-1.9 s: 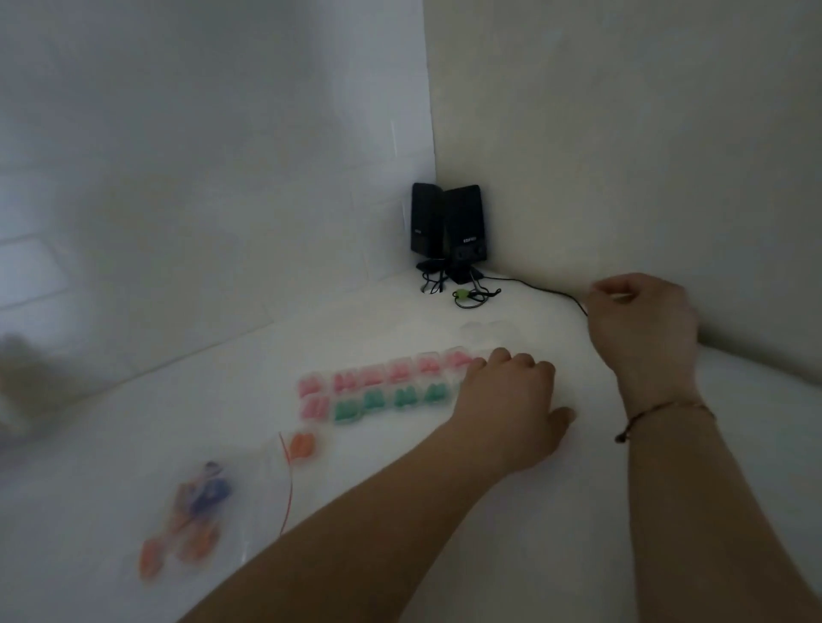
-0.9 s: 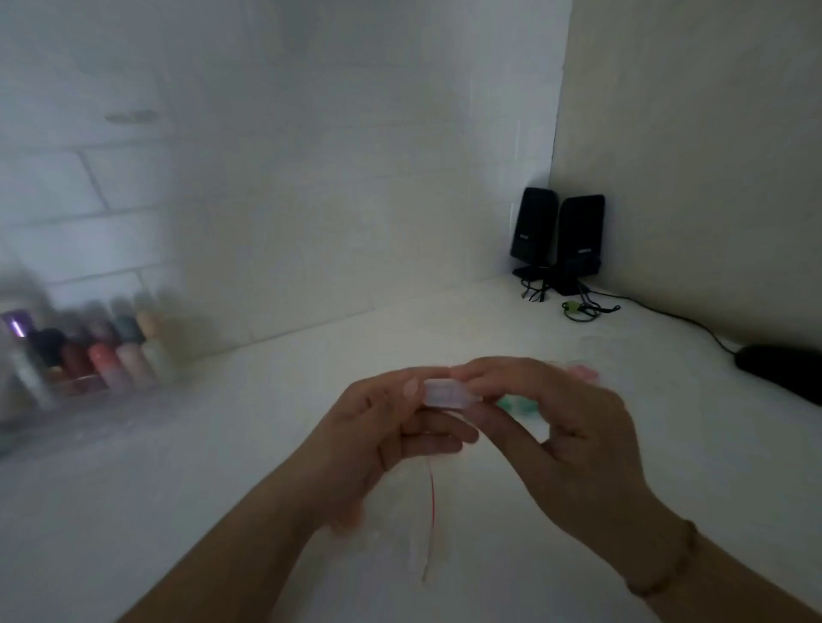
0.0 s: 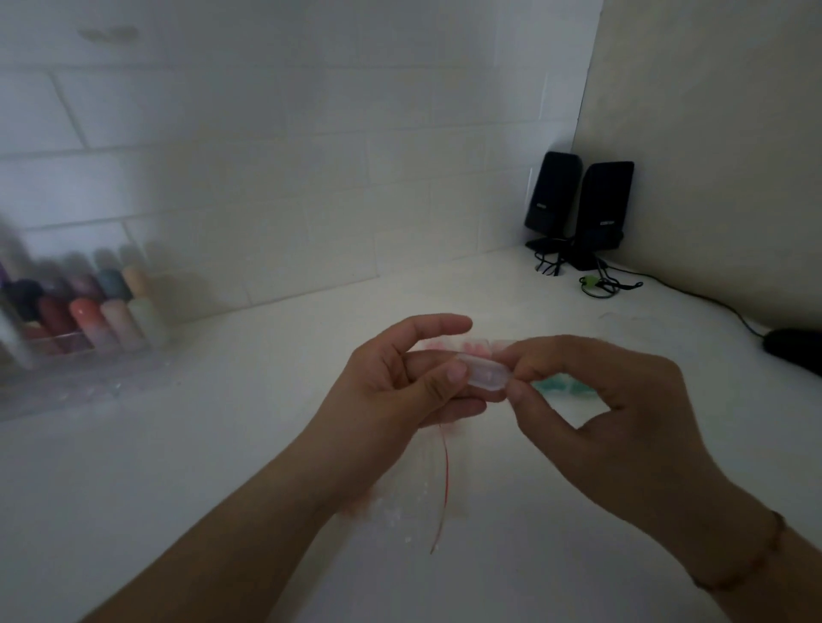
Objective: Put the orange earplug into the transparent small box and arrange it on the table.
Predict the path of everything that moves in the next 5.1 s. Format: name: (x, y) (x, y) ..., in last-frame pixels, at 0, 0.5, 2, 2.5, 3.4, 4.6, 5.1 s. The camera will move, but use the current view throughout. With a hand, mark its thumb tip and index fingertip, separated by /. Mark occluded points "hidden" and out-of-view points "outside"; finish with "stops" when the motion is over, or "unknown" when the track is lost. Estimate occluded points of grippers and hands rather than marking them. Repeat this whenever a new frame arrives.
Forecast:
small clear plastic box: (483, 374) (498, 377) (410, 327) (267, 362) (335, 289) (438, 348) (361, 322)
clear zip bag of earplugs: (402, 495) (402, 495) (402, 495) (365, 481) (416, 503) (416, 503) (404, 483)
orange foam earplug: hidden hidden hidden hidden (520, 417) (435, 353) (364, 324)
left hand: (465, 366)/(471, 326) (482, 365)/(529, 352) (392, 305)/(436, 314) (250, 353)/(275, 344) (326, 286)/(345, 268) (416, 331)/(460, 324) (356, 313)/(374, 303)
right hand: (513, 383)/(510, 371) (497, 391)/(497, 338) (436, 439)/(419, 391) (404, 506)/(373, 460) (526, 437)/(528, 426) (469, 382)/(460, 342) (445, 502)/(405, 473)

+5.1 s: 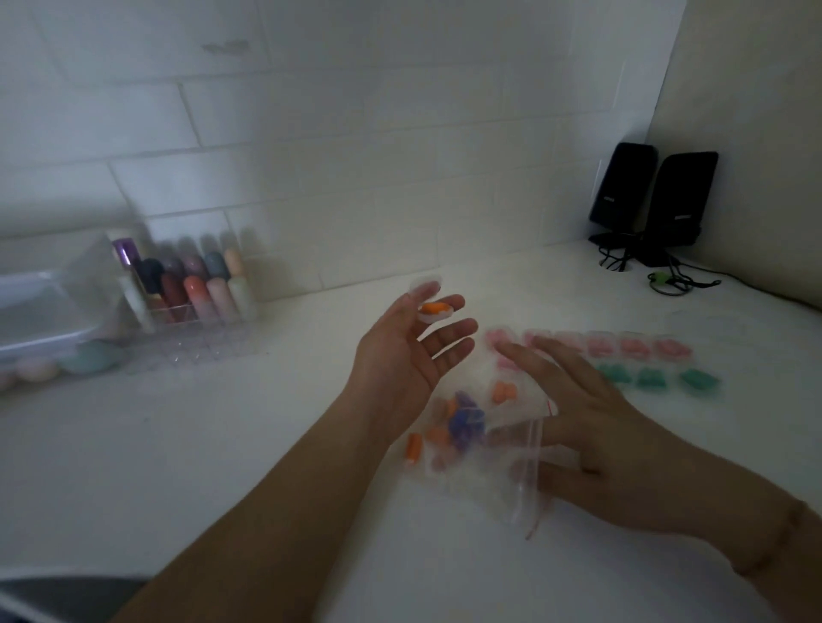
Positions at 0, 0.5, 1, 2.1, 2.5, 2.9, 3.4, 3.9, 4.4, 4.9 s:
small clear plastic box: (433, 306) (442, 319) (453, 316) (535, 360) (519, 356) (539, 361) (576, 366) (548, 399) (558, 405) (558, 405)
clear zip bag of earplugs: (478, 450) (468, 455) (486, 445) (509, 489) stops
orange foam earplug: (435, 308) (447, 323) (459, 319) (523, 367) (508, 359) (523, 362) (566, 371) (537, 399) stops
orange foam earplug: hidden hidden (489, 452) (538, 363) (525, 357) (539, 363) (577, 373) (549, 403) (559, 401) (559, 401)
left hand: (429, 297)/(445, 289) (448, 312)/(459, 307) (457, 307)/(471, 302) (516, 337)/(564, 332) (525, 345)/(556, 330) (540, 375)/(544, 295) (528, 375)/(530, 339) (477, 394)/(518, 390) (464, 372)/(507, 374) (595, 370)/(672, 379)
right hand: (512, 473)/(475, 444) (455, 451)/(458, 408) (489, 463)/(479, 433) (549, 371)/(539, 363) (569, 362)/(556, 358) (546, 369)/(537, 355) (568, 357)/(577, 346) (538, 383)/(564, 386) (770, 364)/(723, 327) (729, 365)/(695, 324)

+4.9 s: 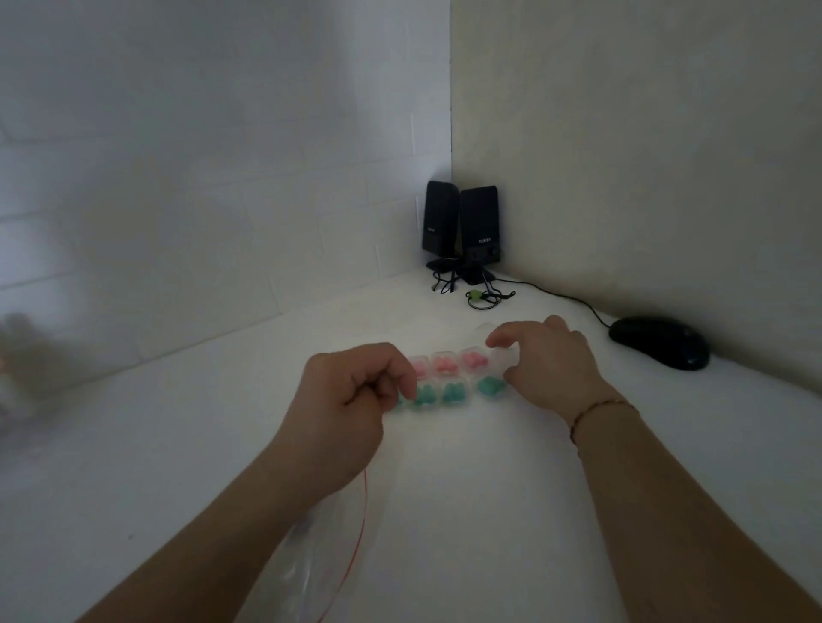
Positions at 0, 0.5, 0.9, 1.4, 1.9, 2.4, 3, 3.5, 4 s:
small clear plastic box: (502, 358) (359, 360) (354, 354) (359, 345) (349, 344) (354, 348) (341, 387) (194, 396) (223, 410)
clear zip bag of earplugs: (319, 546) (319, 546) (319, 546) (319, 546) (319, 546) (319, 546) (319, 546) (319, 546) (283, 536)
left hand: (361, 408)/(409, 406) (339, 349)/(391, 361) (336, 356)/(399, 357) (344, 348)/(384, 336) (337, 345)/(400, 341) (337, 345)/(396, 343) (340, 397)/(391, 385) (204, 369)/(229, 394) (231, 377)/(251, 409)
right hand: (514, 366)/(487, 335) (361, 383)/(354, 345) (374, 361)/(378, 361) (367, 341)/(364, 325) (371, 351)/(362, 319) (372, 342)/(370, 326) (348, 350)/(345, 345) (338, 537)/(315, 537) (269, 531)/(276, 526)

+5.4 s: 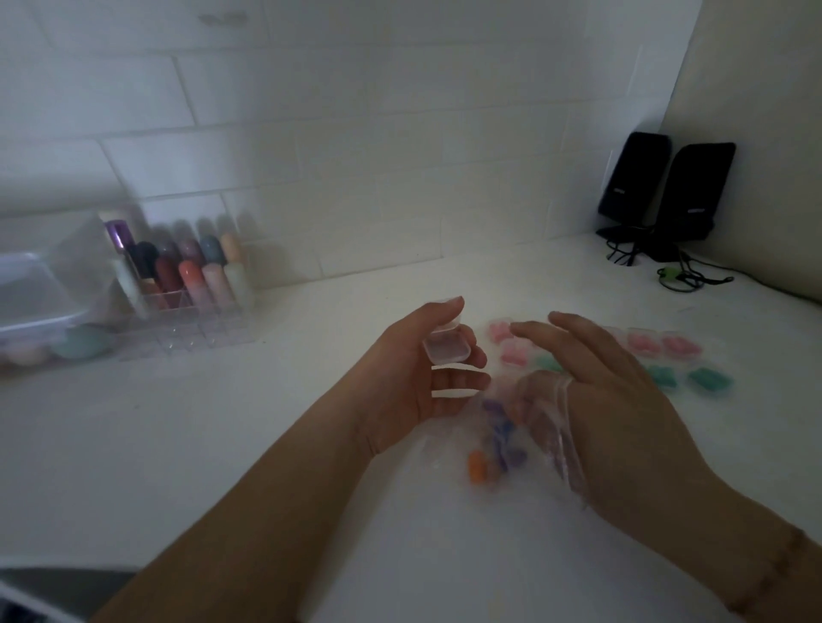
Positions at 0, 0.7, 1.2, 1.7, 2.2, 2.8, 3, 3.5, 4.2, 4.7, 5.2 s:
small clear plastic box: (446, 340) (516, 366) (513, 364) (450, 331) (453, 338) (439, 334) (443, 335) (443, 326) (512, 367) (527, 369) (547, 354)
clear zip bag of earplugs: (510, 439) (529, 485) (529, 485) (529, 485) (491, 457) (485, 466) (489, 466) (534, 475) stops
orange foam earplug: hidden (514, 395) (501, 383) (442, 336) (448, 346) (437, 341) (438, 342) (436, 335) (502, 379) (517, 378) (541, 355)
orange foam earplug: (477, 466) (477, 466) (477, 466) (477, 466) (477, 466) (477, 466) (462, 472) (615, 336) (523, 372) (535, 377) (560, 353)
left hand: (471, 306)/(473, 346) (497, 312)/(578, 375) (493, 312)/(562, 382) (460, 291)/(472, 326) (452, 299)/(470, 332) (440, 301)/(457, 329) (442, 301)/(458, 328) (430, 284)/(465, 324) (497, 301)/(574, 353) (534, 403)/(552, 323) (549, 371)/(540, 337)
right hand: (532, 446)/(525, 432) (531, 383)/(527, 394) (516, 386)/(515, 387) (588, 470)/(563, 451) (475, 466)/(463, 450) (467, 475)/(443, 450) (454, 497)/(451, 465) (646, 357)/(619, 333) (536, 384)/(526, 380) (538, 364)/(525, 351) (555, 348)/(542, 344)

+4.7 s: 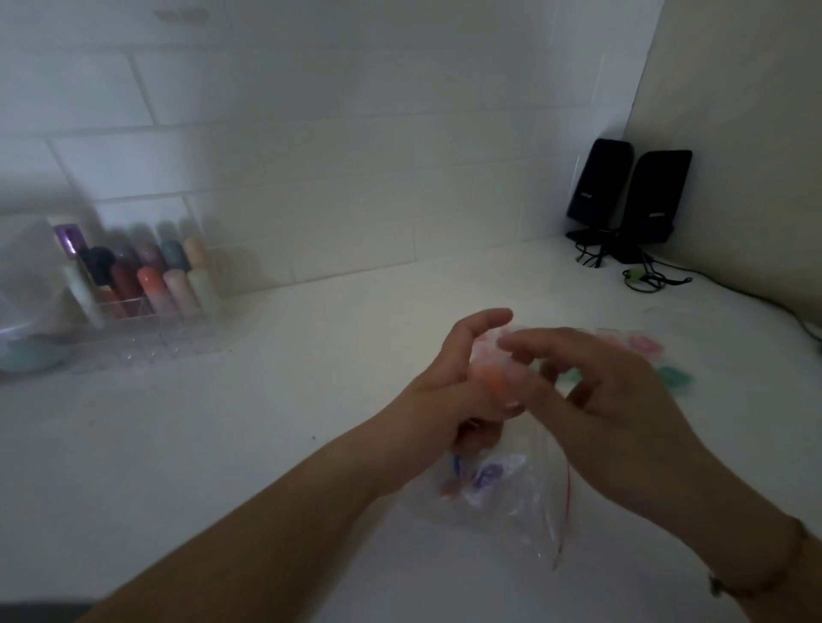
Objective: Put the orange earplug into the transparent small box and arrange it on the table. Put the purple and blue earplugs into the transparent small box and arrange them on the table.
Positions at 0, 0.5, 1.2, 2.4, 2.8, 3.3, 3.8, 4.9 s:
small clear plastic box: (497, 372) (518, 357) (574, 384) hidden hidden (564, 401) stops
small clear plastic box: hidden hidden hidden (715, 339) (664, 262) (576, 307) (568, 315) (579, 319)
clear zip bag of earplugs: (503, 491) (503, 491) (447, 445) (371, 421) stops
orange foam earplug: (487, 382) (511, 358) (565, 387) hidden hidden (557, 400) stops
orange foam earplug: (502, 382) (525, 356) (580, 388) hidden hidden (570, 400) stops
left hand: (504, 406)/(520, 326) (518, 374)/(509, 340) (451, 454)/(479, 412) (706, 335)/(706, 360) (604, 259)/(645, 330) (565, 309)/(578, 299) (561, 313)/(582, 316) (587, 307)/(595, 310)
right hand: (506, 368)/(493, 355) (523, 352)/(510, 347) (561, 367)/(574, 364) (726, 348)/(733, 337) (683, 269)/(665, 230) (604, 321)/(602, 300) (611, 315)/(601, 315) (621, 318)/(618, 319)

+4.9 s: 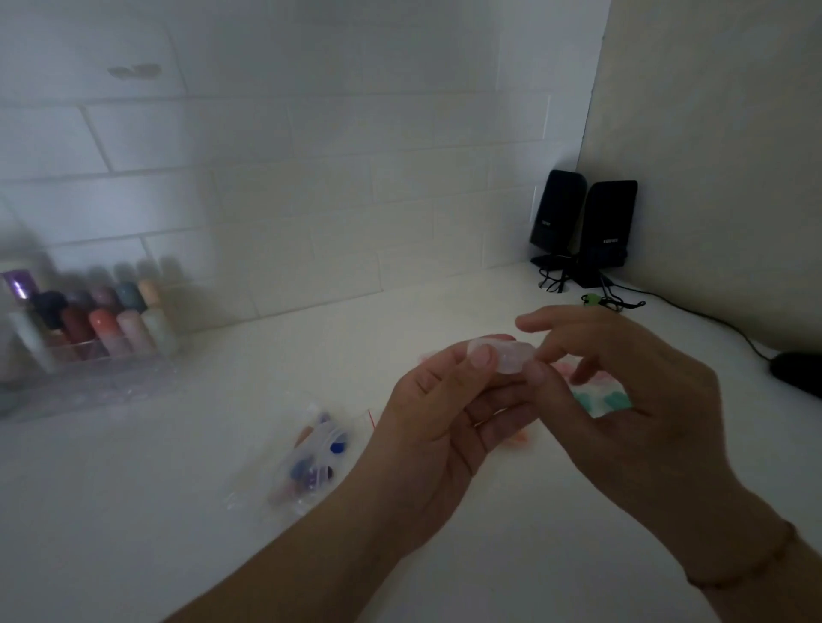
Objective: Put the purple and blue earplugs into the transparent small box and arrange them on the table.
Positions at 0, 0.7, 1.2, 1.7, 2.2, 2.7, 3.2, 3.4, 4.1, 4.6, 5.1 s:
small clear plastic box: (501, 356) (499, 388) (244, 333) (256, 351) (281, 345) (278, 335) (248, 341) (239, 345) (264, 360) (272, 361) (257, 351)
clear zip bag of earplugs: (311, 462) (311, 462) (311, 462) (309, 474) (283, 480) (283, 480) (283, 480) (283, 480) (320, 447) (322, 440) (285, 491)
purple foam earplug: (317, 477) (317, 477) (317, 477) (313, 477) (303, 339) (255, 350) (249, 356) (238, 360) (267, 371) (282, 370) (251, 364)
purple foam earplug: hidden hidden hidden hidden hidden hidden (241, 424) (241, 424) (241, 424) (250, 427) (141, 484)
left hand: (500, 346)/(521, 345) (504, 363)/(538, 370) (255, 320)/(268, 315) (238, 318)/(283, 337) (254, 318)/(308, 323) (246, 321)/(314, 317) (220, 322)/(270, 321) (207, 330)/(255, 324) (235, 344)/(285, 344) (244, 340)/(293, 346) (235, 330)/(284, 329)
right hand: (536, 355)/(538, 354) (499, 392)/(481, 330) (400, 469)/(388, 470) (302, 481)/(317, 478) (302, 354)/(294, 343) (238, 359)/(253, 345) (288, 313)/(312, 320) (327, 461)/(339, 472) (374, 449)/(370, 445) (338, 434)/(323, 403) (378, 478)/(355, 453)

